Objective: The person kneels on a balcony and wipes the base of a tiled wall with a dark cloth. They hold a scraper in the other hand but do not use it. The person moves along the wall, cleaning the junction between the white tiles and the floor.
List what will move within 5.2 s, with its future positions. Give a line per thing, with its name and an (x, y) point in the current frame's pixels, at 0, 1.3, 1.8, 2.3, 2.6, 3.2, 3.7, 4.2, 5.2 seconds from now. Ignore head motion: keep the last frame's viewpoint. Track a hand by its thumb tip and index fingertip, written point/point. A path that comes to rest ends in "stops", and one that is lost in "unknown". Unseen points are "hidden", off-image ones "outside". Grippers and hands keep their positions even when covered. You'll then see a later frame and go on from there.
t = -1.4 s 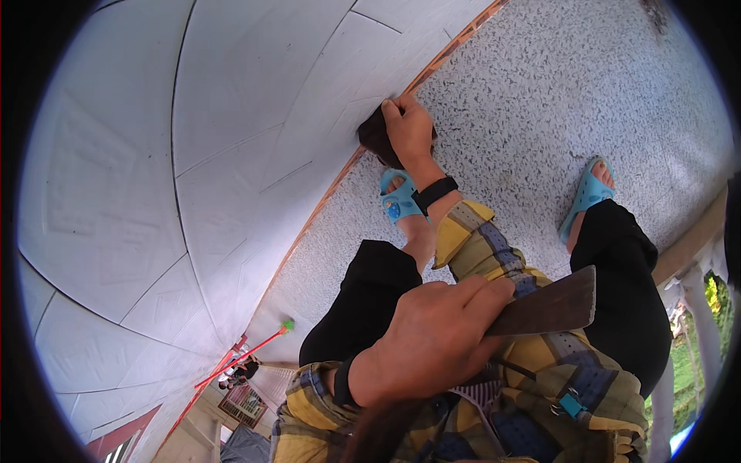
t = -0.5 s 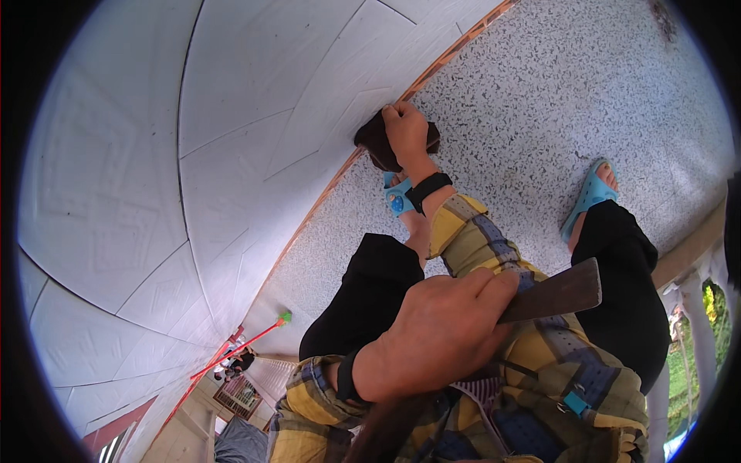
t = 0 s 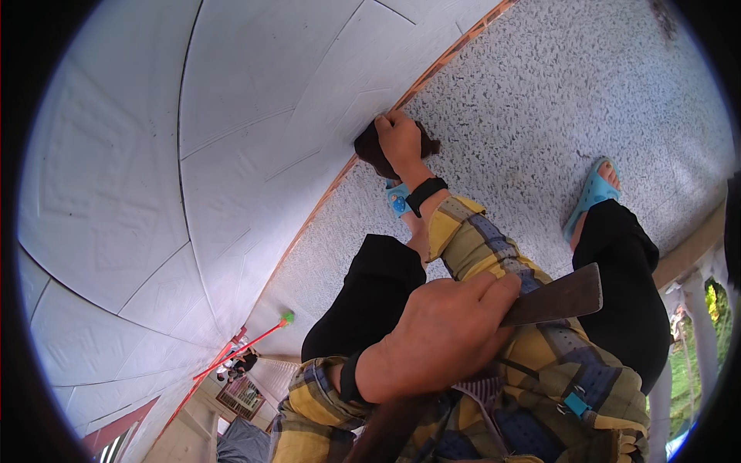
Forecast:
dark brown cloth: (374, 147) (364, 148) (378, 140) (375, 140) (376, 139) (392, 125) (392, 124) (385, 121) (397, 107)
right hand: (376, 117)/(380, 124) (368, 115)/(374, 121) (382, 108)/(386, 119) (384, 105)/(388, 113) (384, 107)/(386, 114) (398, 93)/(402, 100) (400, 94)/(405, 102) (401, 89)/(404, 97) (415, 73)/(418, 81)

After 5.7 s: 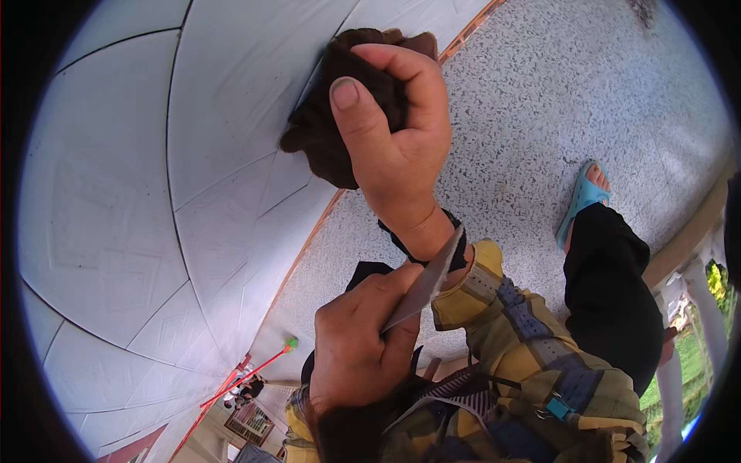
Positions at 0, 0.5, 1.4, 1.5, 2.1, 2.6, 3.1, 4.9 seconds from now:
dark brown cloth: (333, 113) (283, 207) (424, 92) (393, 121) (377, 205) (559, 209) (544, 233) (508, 253)
metal scraper with dark handle: (421, 286) (413, 296) (408, 312) (421, 311) (557, 286) (450, 433) (367, 405) (351, 397)
left hand: (420, 306)/(421, 268) (408, 318)/(413, 291) (397, 336)/(397, 308) (404, 338)/(405, 313) (528, 319)/(522, 299) (449, 446)/(451, 428) (380, 414)/(398, 401) (368, 399)/(380, 386)
right hand: (360, 92)/(378, 76) (322, 149)/(326, 141) (438, 79)/(421, 74) (406, 103)/(387, 97) (395, 172)/(397, 174) (589, 184)/(574, 175) (567, 210)/(563, 202) (525, 228)/(526, 217)

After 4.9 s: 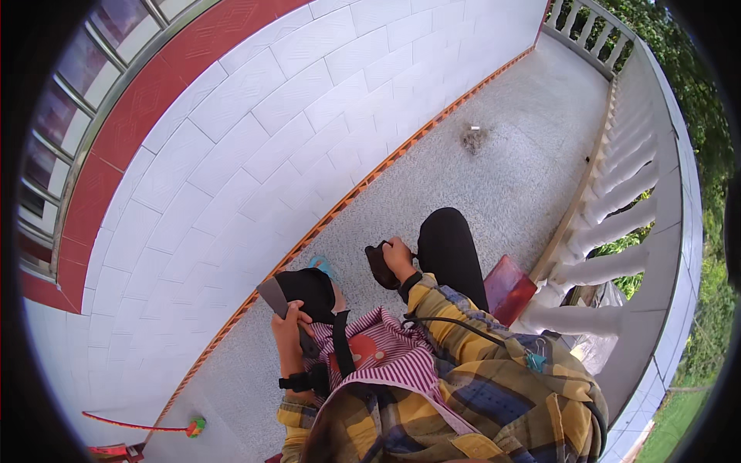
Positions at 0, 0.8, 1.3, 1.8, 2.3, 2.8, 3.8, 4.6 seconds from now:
dark brown cloth: (381, 265) (340, 237) (353, 264) (341, 261) (349, 260) (350, 257) (362, 112) outside
metal scraper with dark handle: (280, 304) (283, 275) (312, 266) (290, 258) (297, 257) (295, 259) (266, 280) (259, 285)
left hand: (292, 303)/(300, 304) (287, 271)/(305, 265) (333, 264)/(332, 267) (320, 259)/(319, 251) (329, 256)/(324, 251) (321, 257)/(314, 250) (279, 280)/(287, 282) (272, 285)/(280, 289)
right hand: (385, 243)/(387, 244) (357, 194)/(346, 197) (358, 224)/(354, 230) (362, 234)/(357, 239) (358, 230)/(339, 244) (365, 228)/(353, 235) (372, 80)/(368, 82) outside

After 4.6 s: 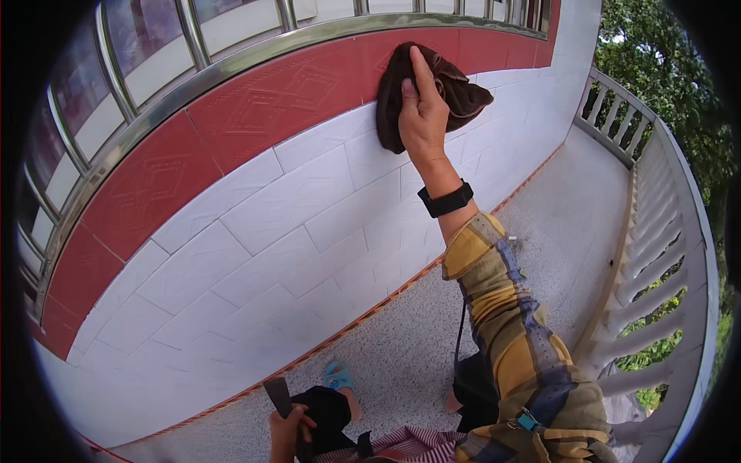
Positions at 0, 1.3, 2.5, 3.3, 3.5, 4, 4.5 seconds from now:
dark brown cloth: (431, 95) (434, 298) (448, 315) stops
right hand: (413, 74)/(420, 45) (442, 280)/(433, 280) (466, 274)/(455, 275) (472, 273)/(450, 288) (472, 273)/(449, 289) (470, 272)/(448, 288) (465, 273)/(450, 285)

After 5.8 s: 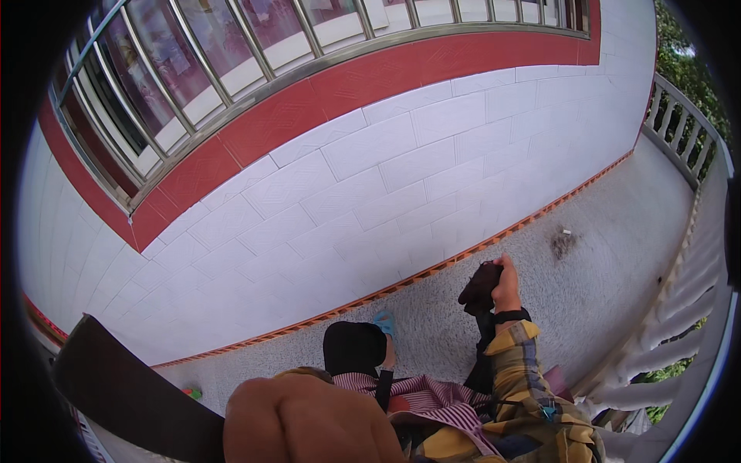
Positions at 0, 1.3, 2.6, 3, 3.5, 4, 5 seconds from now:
dark brown cloth: (480, 287) (471, 109) (475, 99) (494, 162) (459, 273) (442, 297) (424, 331)
metal scraper with dark handle: (150, 405) (337, 310) (340, 309) (340, 307) (378, 283) (379, 274) (393, 294)
left hand: outside (349, 312)/(356, 318) (351, 312)/(358, 319) (352, 310)/(359, 317) (396, 289)/(400, 280) (399, 283)/(397, 273) (415, 311)/(417, 298)
right hand: (504, 252)/(497, 263) (477, 71)/(479, 61) (479, 38)/(475, 37) (501, 110)/(498, 113) (460, 230)/(453, 224) (487, 266)/(486, 256) (453, 308)/(443, 317)

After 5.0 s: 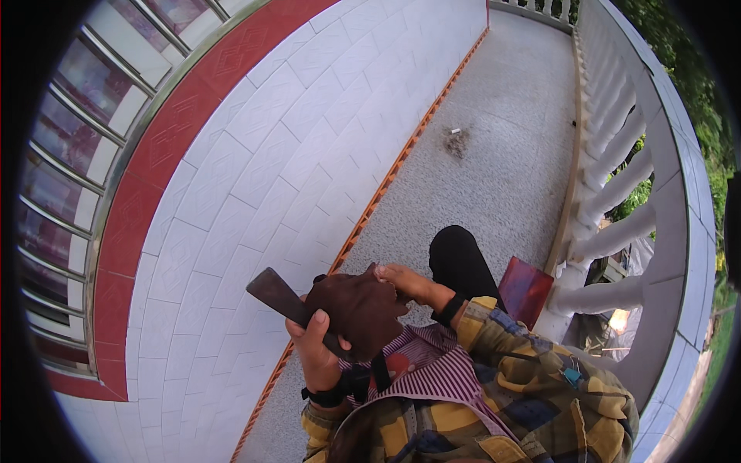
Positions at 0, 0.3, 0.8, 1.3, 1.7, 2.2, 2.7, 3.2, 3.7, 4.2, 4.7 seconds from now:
dark brown cloth: (358, 310) (350, 313) (357, 314) (365, 309) (386, 226) (405, 204) (445, 200) (465, 153) (423, 123) (411, 121) (410, 132)
metal scraper with dark handle: (293, 307) (284, 312) (288, 315) (296, 290) (317, 235) (378, 188) (341, 190) (372, 100) (348, 44) (345, 42) (353, 62)
left hand: (319, 310)/(320, 294) (308, 316)/(311, 298) (316, 324)/(319, 308) (323, 288)/(331, 282) (333, 230)/(339, 229) (392, 193)/(396, 196) (351, 191)/(358, 207) (381, 95)/(383, 114) (356, 42)/(356, 55) (348, 39)/(344, 59) (356, 33)/(345, 46)
right hand: (378, 269)/(376, 281) (385, 263)/(385, 272) (369, 279)/(351, 296) (365, 284)/(351, 277) (398, 209)/(386, 213) (407, 202)/(408, 202) (443, 196)/(451, 199) (461, 150)/(470, 154) (421, 121)/(426, 123) (411, 122)/(419, 120) (410, 130)/(413, 127)

